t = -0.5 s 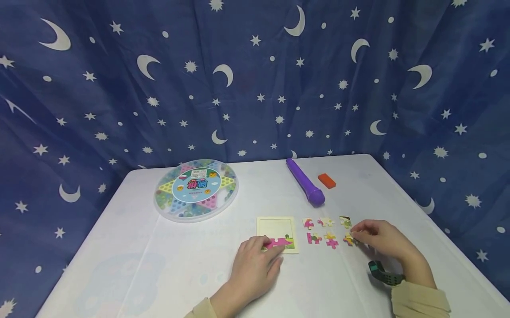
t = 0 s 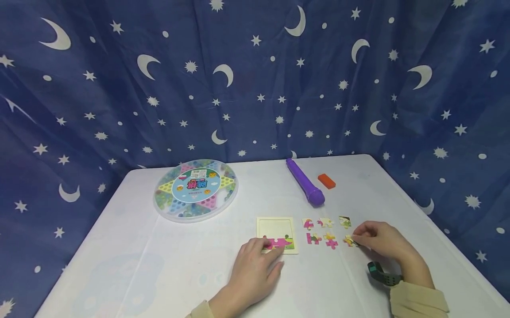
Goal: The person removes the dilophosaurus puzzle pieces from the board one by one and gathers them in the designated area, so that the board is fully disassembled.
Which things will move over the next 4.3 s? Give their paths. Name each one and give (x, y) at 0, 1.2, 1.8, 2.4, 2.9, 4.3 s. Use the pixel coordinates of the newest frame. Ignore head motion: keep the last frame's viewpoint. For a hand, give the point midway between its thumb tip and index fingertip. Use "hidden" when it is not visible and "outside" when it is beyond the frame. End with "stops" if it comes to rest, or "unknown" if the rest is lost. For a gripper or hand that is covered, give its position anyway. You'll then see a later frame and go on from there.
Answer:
pink corner puzzle piece with green edge: (266, 240) (266, 240) (264, 244) (265, 244) (265, 243) (314, 246)
left hand: (282, 255) (279, 254) (279, 256) (279, 257) (279, 256) (271, 252)
right hand: (352, 236) (283, 231) (267, 235) (267, 239) (266, 238) (311, 239)

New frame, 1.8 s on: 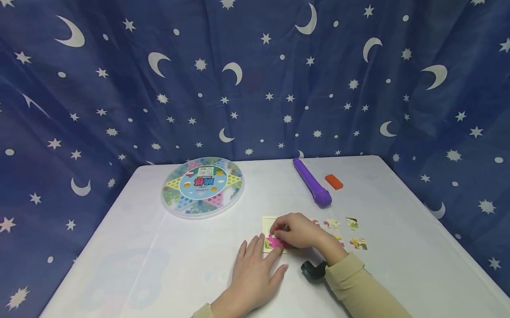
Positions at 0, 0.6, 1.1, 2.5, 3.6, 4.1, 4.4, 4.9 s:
pink corner puzzle piece with green edge: (270, 243) (271, 243) (271, 242) (320, 247) (325, 258) stops
left hand: (284, 255) (285, 256) (284, 255) (277, 251) (278, 249) (279, 248) (274, 245) (274, 247)
right hand: (273, 234) (273, 238) (272, 237) (317, 239) (313, 246) (296, 244) (287, 239) (284, 244)

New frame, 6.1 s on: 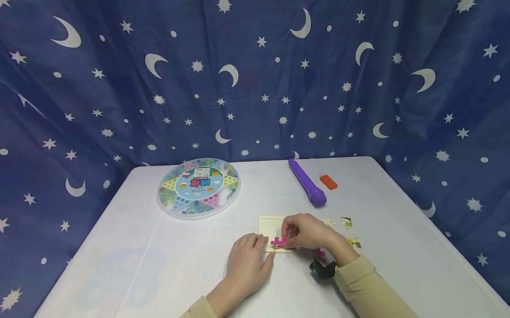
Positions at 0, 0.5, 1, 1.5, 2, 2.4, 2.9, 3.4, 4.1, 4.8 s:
pink edge puzzle piece: (279, 242) (281, 239) (306, 242) (334, 247) (339, 256) stops
right hand: (284, 242) (286, 241) (307, 239) (335, 243) (339, 254) (340, 254) (336, 251) (312, 242) (286, 238) (286, 239)

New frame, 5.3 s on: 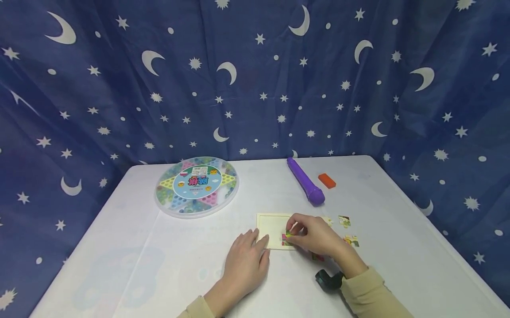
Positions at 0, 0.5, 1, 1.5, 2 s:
green and pink corner puzzle piece: (287, 238) (288, 240) (299, 242) (330, 246) hidden
right hand: (287, 236) (288, 237) (299, 236) (324, 239) unknown

